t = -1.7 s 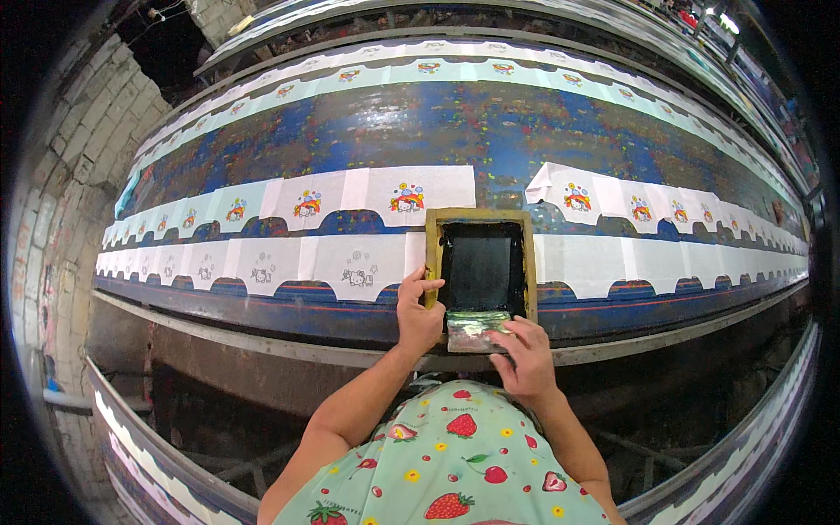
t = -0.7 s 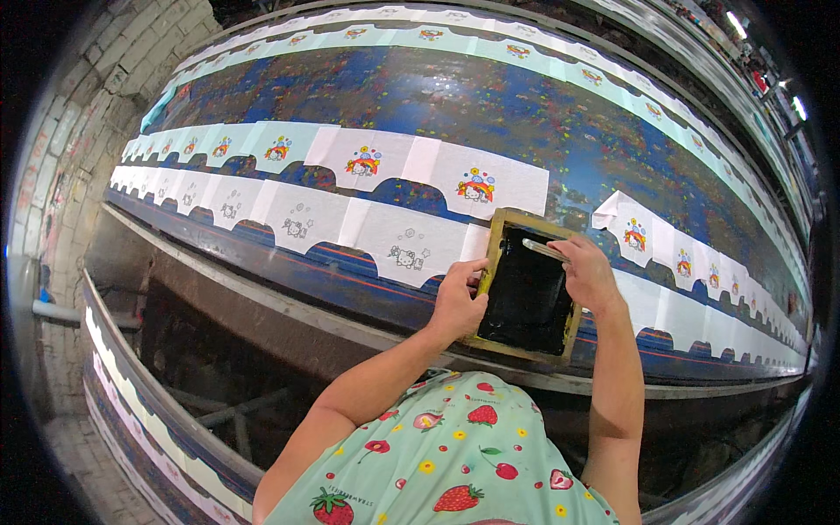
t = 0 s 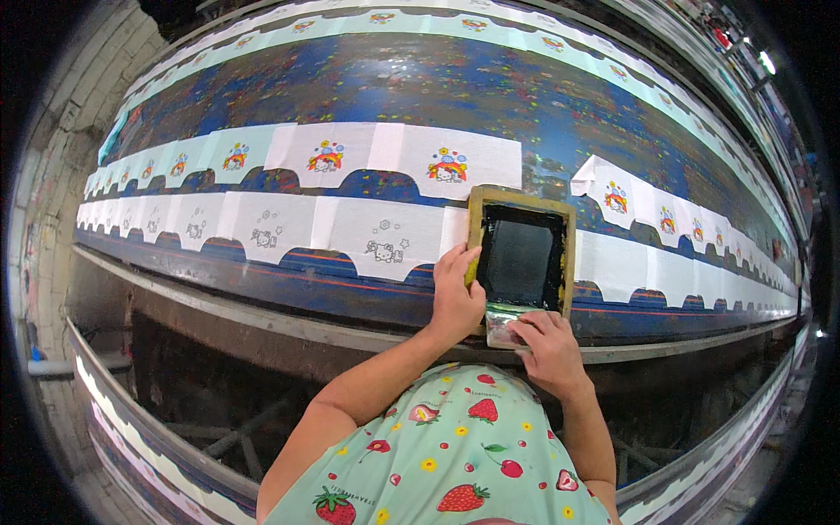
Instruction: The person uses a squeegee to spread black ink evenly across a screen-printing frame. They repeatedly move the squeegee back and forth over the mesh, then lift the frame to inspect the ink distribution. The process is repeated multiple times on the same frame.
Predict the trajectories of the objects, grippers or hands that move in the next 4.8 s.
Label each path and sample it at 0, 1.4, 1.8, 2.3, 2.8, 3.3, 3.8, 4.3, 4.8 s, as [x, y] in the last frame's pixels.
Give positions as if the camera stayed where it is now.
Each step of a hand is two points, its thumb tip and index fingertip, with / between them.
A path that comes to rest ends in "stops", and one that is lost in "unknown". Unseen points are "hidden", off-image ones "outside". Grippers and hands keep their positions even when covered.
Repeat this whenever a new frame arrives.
wooden screen-printing frame: [520, 265] [610, 277] [610, 278] [605, 283] [606, 280] [616, 276] [666, 282] stops
ink-stained squeegee: [513, 327] [608, 331] [618, 305] [616, 259] [614, 321] [611, 328] [660, 327] [671, 328] [674, 305]
left hand: [471, 284]/[475, 248] [573, 299]/[583, 281] [570, 295]/[573, 268] [568, 303]/[559, 259] [567, 300]/[566, 259] [567, 302]/[577, 277] [634, 305]/[646, 289] [637, 303]/[645, 288] [636, 298]/[637, 278]
right hand: [525, 350]/[515, 327] [611, 345]/[613, 329] [633, 311]/[625, 301] [631, 269]/[620, 255] [620, 337]/[615, 323] [642, 335]/[644, 321] [675, 336]/[677, 324] [669, 345]/[674, 332] [684, 308]/[677, 301]

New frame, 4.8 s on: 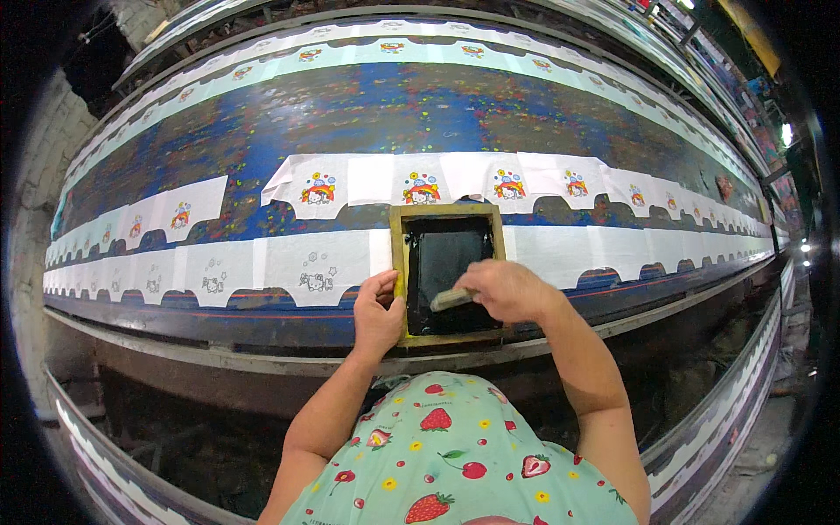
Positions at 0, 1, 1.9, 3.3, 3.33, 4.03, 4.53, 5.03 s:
wooden screen-printing frame: [448, 274] [451, 272] [527, 264] [554, 275] [554, 276] [556, 266] [566, 262] [621, 259]
ink-stained squeegee: [455, 298] [448, 324] [534, 321] [555, 233] [555, 234] [564, 311] [571, 316] [626, 303]
left hand: [400, 296]/[395, 272] [404, 302]/[396, 268] [484, 304]/[492, 280] [515, 300]/[499, 261] [515, 300]/[499, 261] [518, 294]/[511, 255] [526, 296]/[529, 271] [592, 286]/[598, 268]
right hand: [480, 299]/[462, 291] [467, 338]/[449, 322] [560, 334]/[567, 312] [575, 238]/[559, 229] [575, 240]/[560, 231] [578, 324]/[568, 309] [599, 323]/[604, 303] [642, 315]/[646, 298]

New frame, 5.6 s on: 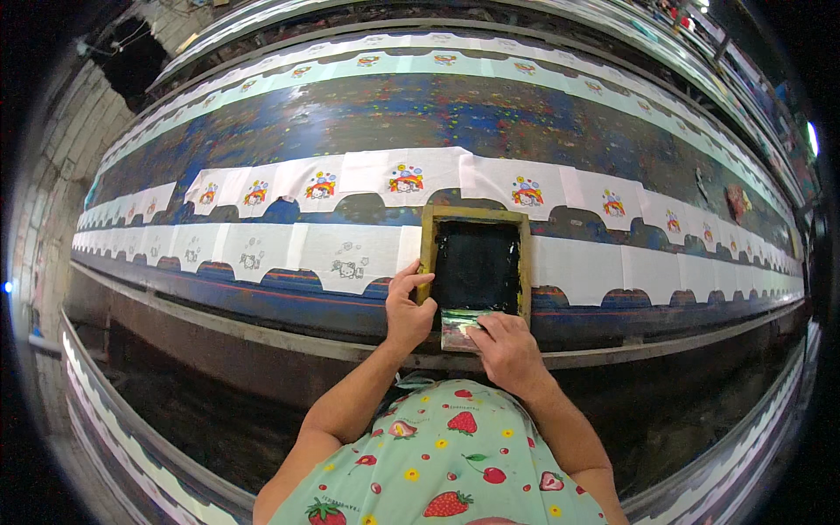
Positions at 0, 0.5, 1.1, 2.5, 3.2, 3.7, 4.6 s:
wooden screen-printing frame: [475, 273] [477, 276] [477, 275] [579, 278] [580, 282] [579, 287] [583, 277]
ink-stained squeegee: [469, 331] [479, 250] [471, 308] [584, 334] [588, 304] [582, 248] [588, 333]
left hand: [428, 297]/[430, 275] [434, 297]/[427, 268] [432, 303]/[428, 268] [538, 308]/[547, 289] [540, 309]/[546, 287] [538, 313]/[530, 281] [536, 313]/[544, 286]
right hand: [482, 350]/[474, 330] [505, 256]/[488, 246] [496, 320]/[478, 304] [600, 350]/[605, 332] [608, 306]/[595, 300] [600, 254]/[584, 244] [600, 350]/[608, 325]

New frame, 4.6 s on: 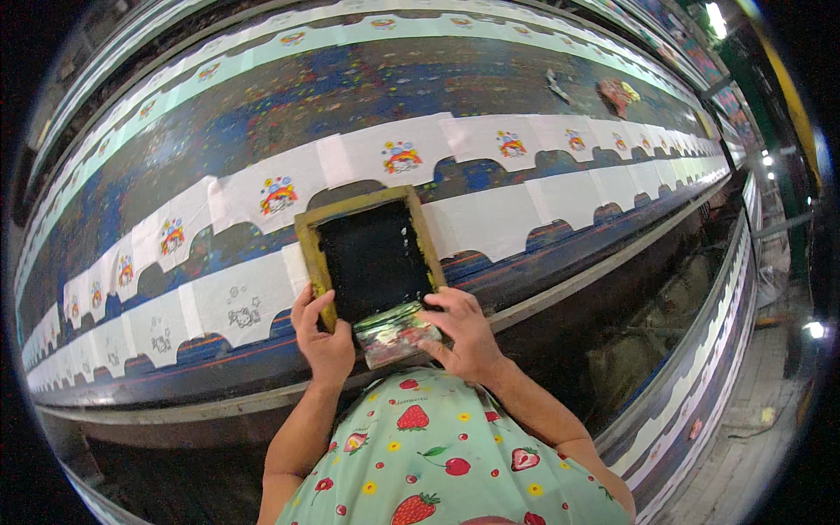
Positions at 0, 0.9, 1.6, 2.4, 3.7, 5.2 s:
wooden screen-printing frame: [374, 266] [496, 231] [492, 236] [493, 236] [571, 207] [569, 214]
ink-stained squeegee: [396, 333] [519, 286] [505, 237] [508, 265] [586, 253] [575, 206]
left hand: [338, 322]/[331, 292] [459, 278]/[463, 256] [452, 271]/[438, 244] [456, 273]/[440, 235] [546, 244]/[554, 225] [543, 241]/[529, 211]
right hand: [423, 347]/[422, 316] [541, 293]/[543, 274] [528, 233]/[514, 230] [532, 267]/[515, 260] [604, 255]/[606, 238] [592, 208]/[580, 203]

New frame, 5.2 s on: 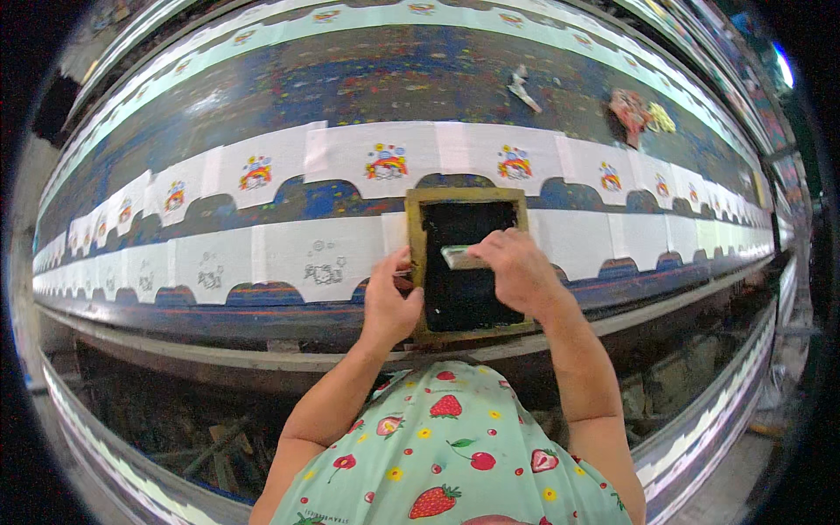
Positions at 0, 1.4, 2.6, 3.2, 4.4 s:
wooden screen-printing frame: [469, 264] [559, 252] [572, 255] [572, 258] [626, 247]
ink-stained squeegee: [469, 257] [561, 312] [581, 269] [578, 251] [628, 298]
left hand: [417, 290]/[405, 249] [512, 288]/[527, 264] [532, 281]/[532, 255] [529, 279]/[522, 235] [593, 281]/[605, 259]
right hand: [498, 266]/[477, 255] [586, 319]/[594, 301] [601, 269]/[588, 263] [598, 259]/[583, 249] [643, 309]/[650, 291]

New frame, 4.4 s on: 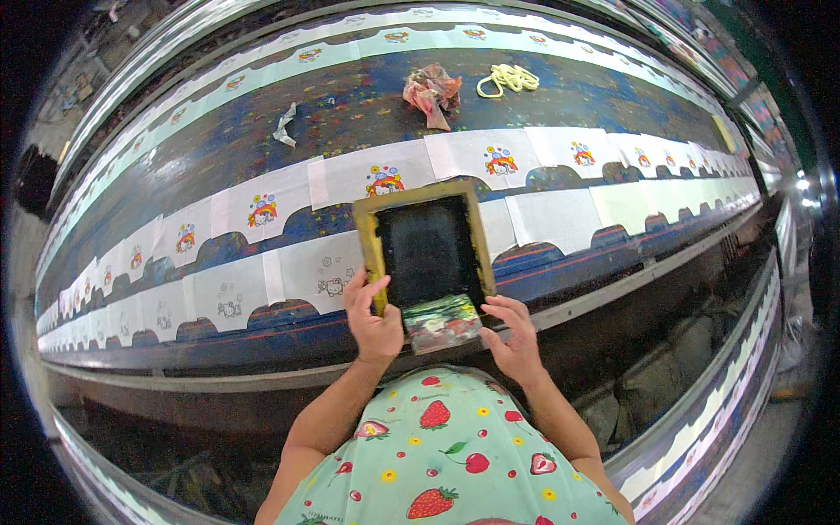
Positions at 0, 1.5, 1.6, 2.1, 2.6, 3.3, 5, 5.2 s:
wooden screen-printing frame: [425, 259] [464, 257] [464, 258] [458, 255] [453, 241] [259, 302] [506, 321] [500, 304]
ink-stained squeegee: [442, 323] [450, 211] [452, 222] [471, 306] [473, 303] [311, 361] [409, 378] [406, 360]
left hand: [384, 307]/[385, 281] [417, 292]/[400, 263] [417, 293]/[400, 263] [418, 298]/[406, 269] [411, 295]/[389, 262] [258, 384]/[212, 373] [408, 299]/[451, 245] [401, 283]/[446, 231]
right hand: [481, 333]/[484, 308] [476, 215]/[455, 207] [478, 226]/[456, 218] [488, 319]/[474, 307] [528, 225]/[531, 201] [420, 100]/[425, 78] [465, 297]/[466, 285] [466, 286]/[465, 272]

